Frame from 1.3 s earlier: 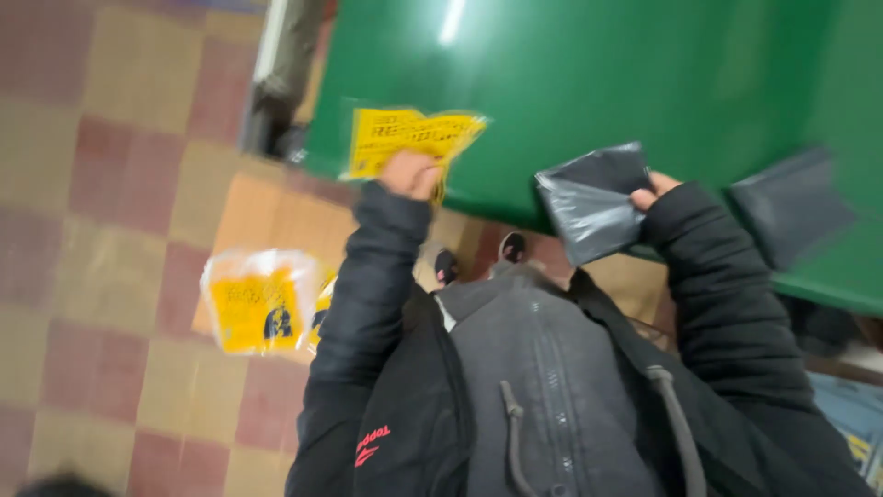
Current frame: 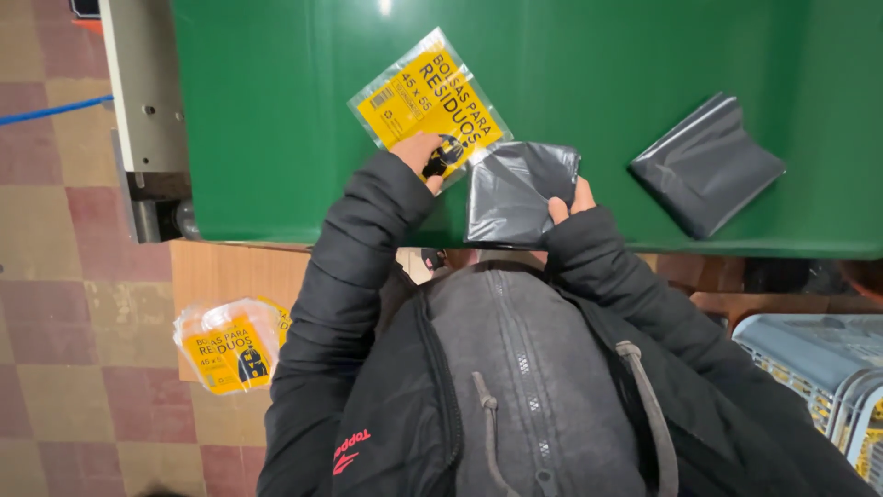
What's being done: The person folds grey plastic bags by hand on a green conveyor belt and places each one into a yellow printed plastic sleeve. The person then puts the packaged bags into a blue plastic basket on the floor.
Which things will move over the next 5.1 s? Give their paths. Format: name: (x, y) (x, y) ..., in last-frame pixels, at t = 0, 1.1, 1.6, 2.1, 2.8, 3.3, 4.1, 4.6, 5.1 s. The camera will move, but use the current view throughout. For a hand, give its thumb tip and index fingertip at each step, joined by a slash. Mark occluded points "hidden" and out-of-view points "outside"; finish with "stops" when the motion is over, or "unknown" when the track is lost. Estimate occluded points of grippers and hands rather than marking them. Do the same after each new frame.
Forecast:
yellow printed plastic sleeve: (429, 108) (427, 121) (419, 132) (450, 137) (423, 190) (342, 264) (254, 367) (324, 206) (387, 225)
folded grey plastic bag: (520, 193) (479, 214) (460, 220) (477, 214) (471, 233) (473, 248) (364, 327) hidden hidden
yellow printed plastic sleeve: (226, 348) (226, 348) (226, 348) (226, 348) (226, 348) (226, 348) (226, 348) (234, 290) (165, 343)
left hand: (442, 176)/(439, 138) (457, 190)/(458, 177) (399, 203)/(390, 200) (440, 220)/(425, 193) (421, 248)/(428, 231) (408, 277)/(407, 265) (336, 357)/(332, 348) (288, 299)/(271, 301) (192, 333)/(189, 313)
right hand: (551, 203)/(560, 170) (500, 168)/(505, 159) (491, 167)/(490, 173) (524, 187)/(524, 191) (511, 202)/(513, 204) (516, 204)/(519, 211) (386, 297)/(395, 300) (530, 117)/(540, 126) (702, 147)/(724, 120)

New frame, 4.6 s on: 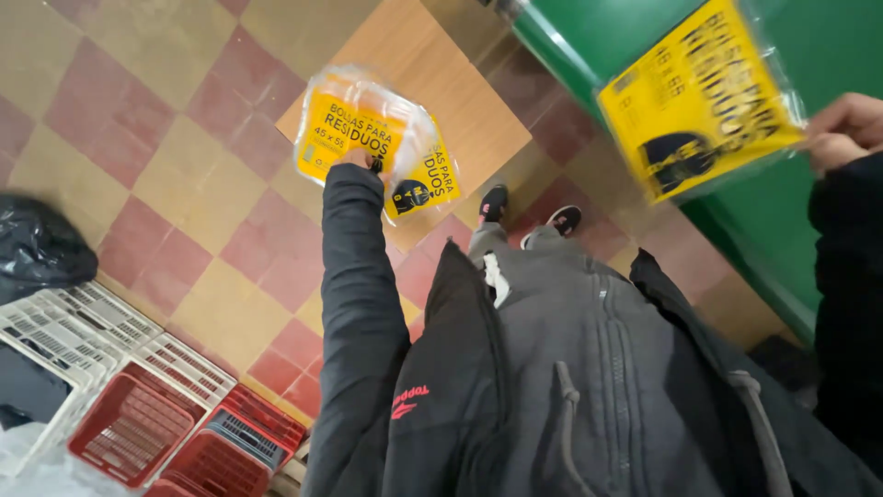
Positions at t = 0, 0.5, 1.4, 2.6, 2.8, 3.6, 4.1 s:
yellow printed plastic sleeve: (701, 104) (787, 167) stops
folded grey plastic bag: outside outside outside (839, 287) (841, 297) (793, 282) (796, 285)
yellow printed plastic sleeve: (350, 134) (290, 146) (762, 149) (830, 141) (828, 156) (706, 148) (713, 151)
left hand: (385, 174)/(367, 166) (314, 151)/(320, 129) (716, 201)/(713, 186) (764, 202)/(782, 196) (753, 217)/(778, 215) (655, 214)/(656, 205) (618, 221)/(625, 212)
right hand: (802, 142)/(802, 157) outside (834, 285)/(855, 279) (705, 241)/(735, 201) (715, 229)/(748, 208) (696, 203)/(687, 204) (718, 201)/(706, 210)

